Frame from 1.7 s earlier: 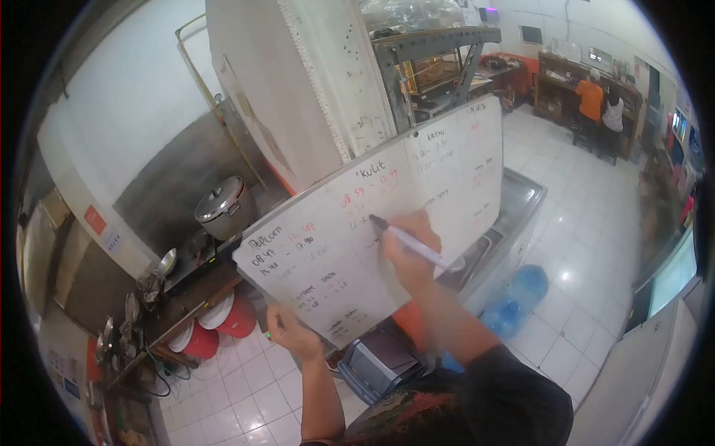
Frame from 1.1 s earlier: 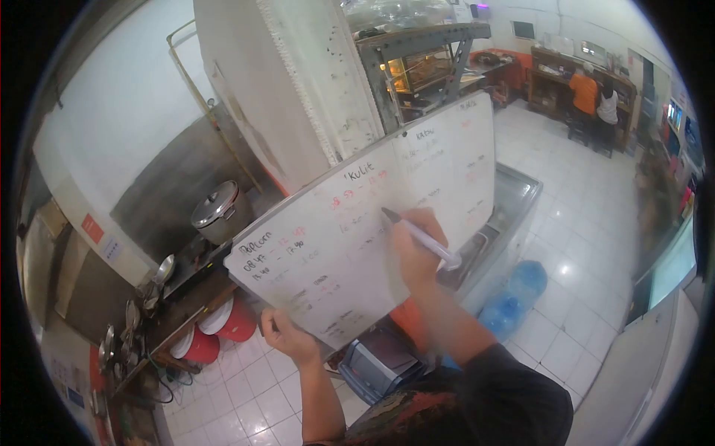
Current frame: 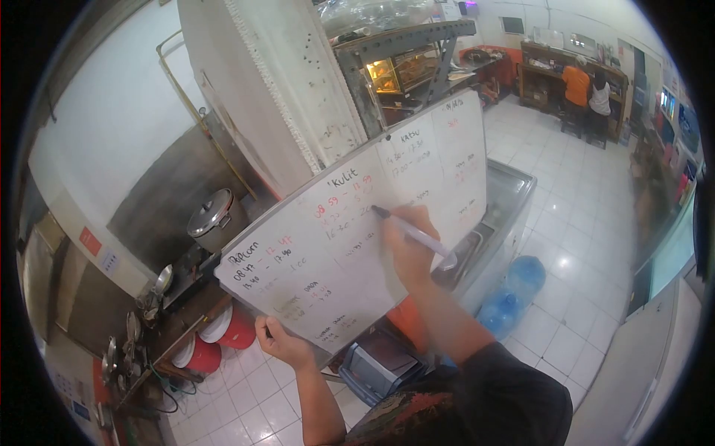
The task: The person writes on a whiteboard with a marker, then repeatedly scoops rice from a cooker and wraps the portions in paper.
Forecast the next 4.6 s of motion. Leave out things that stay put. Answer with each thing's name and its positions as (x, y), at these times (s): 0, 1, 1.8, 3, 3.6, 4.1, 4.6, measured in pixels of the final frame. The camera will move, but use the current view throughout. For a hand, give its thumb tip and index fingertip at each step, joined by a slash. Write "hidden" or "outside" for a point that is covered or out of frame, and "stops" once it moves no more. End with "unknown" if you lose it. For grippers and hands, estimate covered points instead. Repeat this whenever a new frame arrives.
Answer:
white marker with black tip: (412, 232) (422, 223) (546, 265) (515, 184) stops
whiteboard: (363, 221) (364, 221) (384, 214) (416, 212) (427, 210) stops
left hand: (269, 318)/(275, 320) (269, 319)/(276, 320) (417, 362)/(420, 370) (470, 285)/(478, 300) (478, 281)/(486, 295) stops
right hand: (385, 225)/(391, 216) (400, 215)/(406, 206) (535, 254)/(540, 249) (504, 187)/(504, 178) (505, 187)/(506, 177) (502, 192)/(503, 183) (505, 184)/(505, 181)

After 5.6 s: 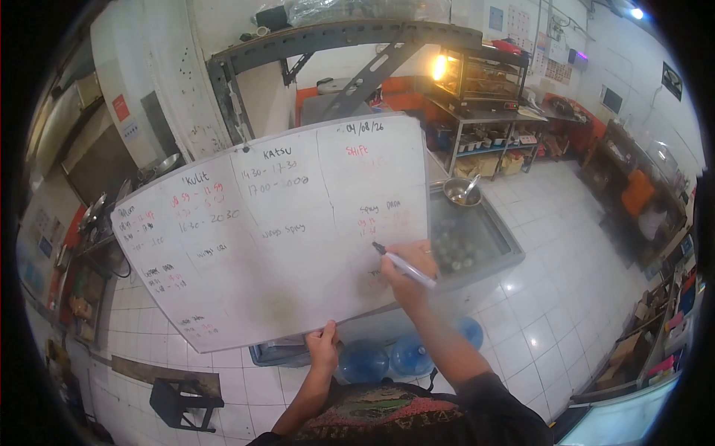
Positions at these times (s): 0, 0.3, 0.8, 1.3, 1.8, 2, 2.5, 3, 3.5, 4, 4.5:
white marker with black tip: (404, 265) (411, 263) (434, 264) (438, 268) (441, 270) (441, 270) (438, 268) (431, 270) (430, 267) (432, 263) (436, 260)
right hand: (389, 258)/(393, 251) (393, 256)/(398, 248) (418, 257)/(425, 249) (422, 259)/(426, 253) (423, 264)/(428, 257) (422, 263)/(427, 256) (421, 263)/(427, 255) (415, 263)/(421, 253) (413, 260)/(418, 253) (415, 255)/(420, 248) (419, 252)/(425, 244)

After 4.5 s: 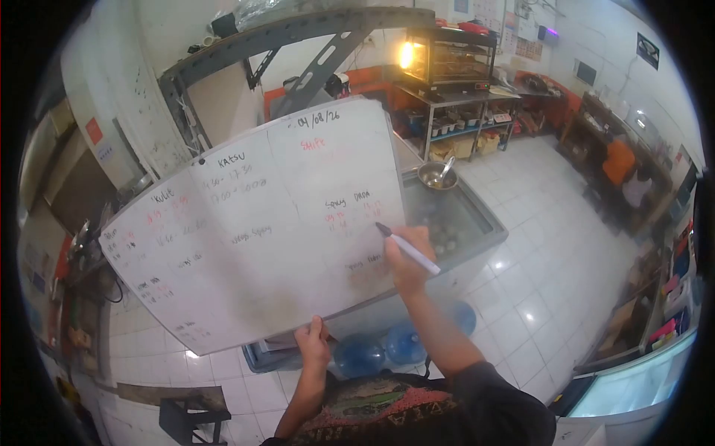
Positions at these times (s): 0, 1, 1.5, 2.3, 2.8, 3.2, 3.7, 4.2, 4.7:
white marker with black tip: (408, 249) (412, 250) (426, 258) (407, 303) (263, 327) (189, 332) (167, 340) stops
whiteboard: (257, 231) (258, 232) (257, 227) (236, 224) (236, 224) (234, 244) (205, 260) stops
left hand: (316, 317)/(318, 335) (315, 319)/(318, 336) (313, 309)/(318, 316) (234, 334)/(236, 327) (206, 313)/(210, 311) (188, 326)/(192, 329) (171, 344)/(179, 343) (172, 348)/(178, 346) (170, 345)/(175, 338)
right hand: (389, 242)/(394, 234) (395, 243)/(401, 235) (412, 253)/(417, 244) (394, 297)/(396, 289) (249, 322)/(250, 311) (183, 331)/(179, 323) (163, 338)/(155, 330) stops

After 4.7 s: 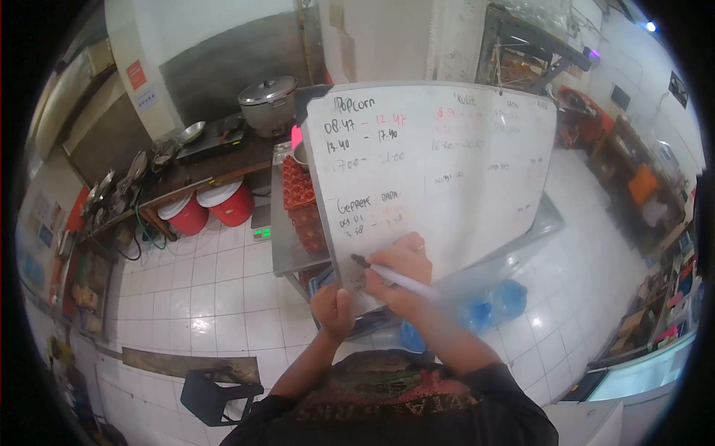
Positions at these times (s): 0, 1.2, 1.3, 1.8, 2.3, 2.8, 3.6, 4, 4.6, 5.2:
white marker with black tip: (395, 278) (411, 273) (413, 271) (430, 269) (427, 268) (436, 262) (445, 257) (438, 289) (393, 317) (401, 323)
right hand: (371, 272)/(371, 258) (386, 264)/(389, 254) (386, 262)/(390, 251) (404, 260)/(411, 250) (402, 258)/(408, 248) (413, 251)/(418, 244) (422, 246)/(428, 239) (407, 280)/(415, 272) (375, 312)/(377, 301) (379, 315)/(382, 307)

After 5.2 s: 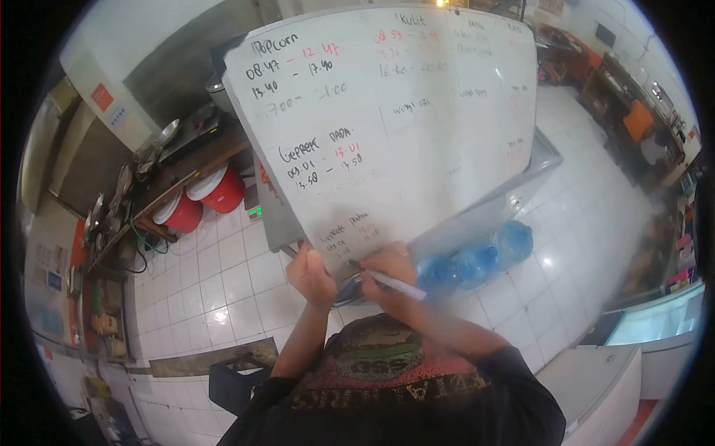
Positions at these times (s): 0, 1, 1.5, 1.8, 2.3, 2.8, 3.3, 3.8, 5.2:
white marker with black tip: (388, 281) (399, 273) (409, 270) (407, 267) (414, 263) (417, 261) (422, 257) (422, 252) (424, 261)
whiteboard: (397, 120) (395, 119) (396, 118) (395, 116) (396, 117) (395, 117) (394, 116) (393, 115) (411, 93)
left hand: (311, 252)/(319, 236) (310, 250)/(319, 242) (309, 249)/(317, 237) (309, 249)/(318, 240) (309, 246)/(322, 242) (309, 246)/(321, 238) (308, 244)/(320, 238) (306, 239)/(316, 242) (375, 267)/(369, 251)
right hand: (363, 275)/(363, 265) (374, 264)/(377, 255) (388, 263)/(391, 254) (385, 259)/(388, 250) (393, 256)/(395, 249) (400, 250)/(401, 246) (399, 249)/(402, 242) (401, 243)/(406, 237) (403, 260)/(405, 253)

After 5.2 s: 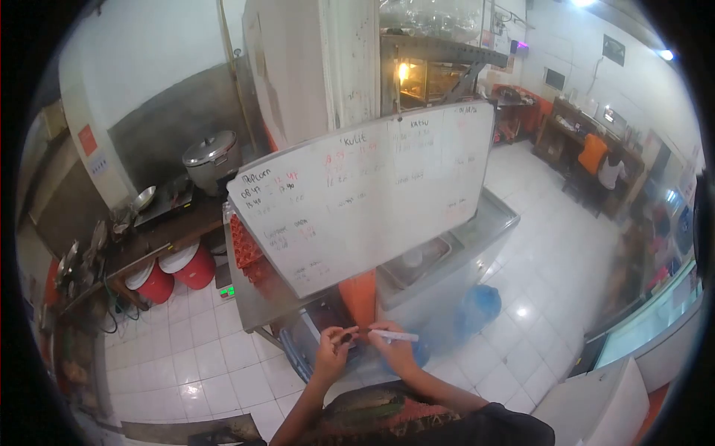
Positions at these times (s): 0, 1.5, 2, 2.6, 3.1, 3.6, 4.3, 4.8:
white marker with black tip: (390, 334) (388, 330) (409, 273) (431, 28) hidden hidden hidden hidden
black marker cap: (338, 338) (366, 334) (389, 280) hidden hidden hidden hidden hidden
left hand: (347, 343)/(340, 330) (362, 341)/(364, 335) (366, 313)/(360, 299) (391, 348)/(387, 344) (399, 357)/(393, 352) (404, 354)/(402, 351) (500, 307)/(495, 306) (516, 261)/(511, 259)
right hand: (371, 335)/(372, 329) (370, 335)/(374, 335) (408, 275)/(409, 271) (435, 28)/(432, 22) (428, 30)/(424, 22) (464, 52)/(459, 37) (583, 273)/(579, 272) (591, 236)/(587, 235)

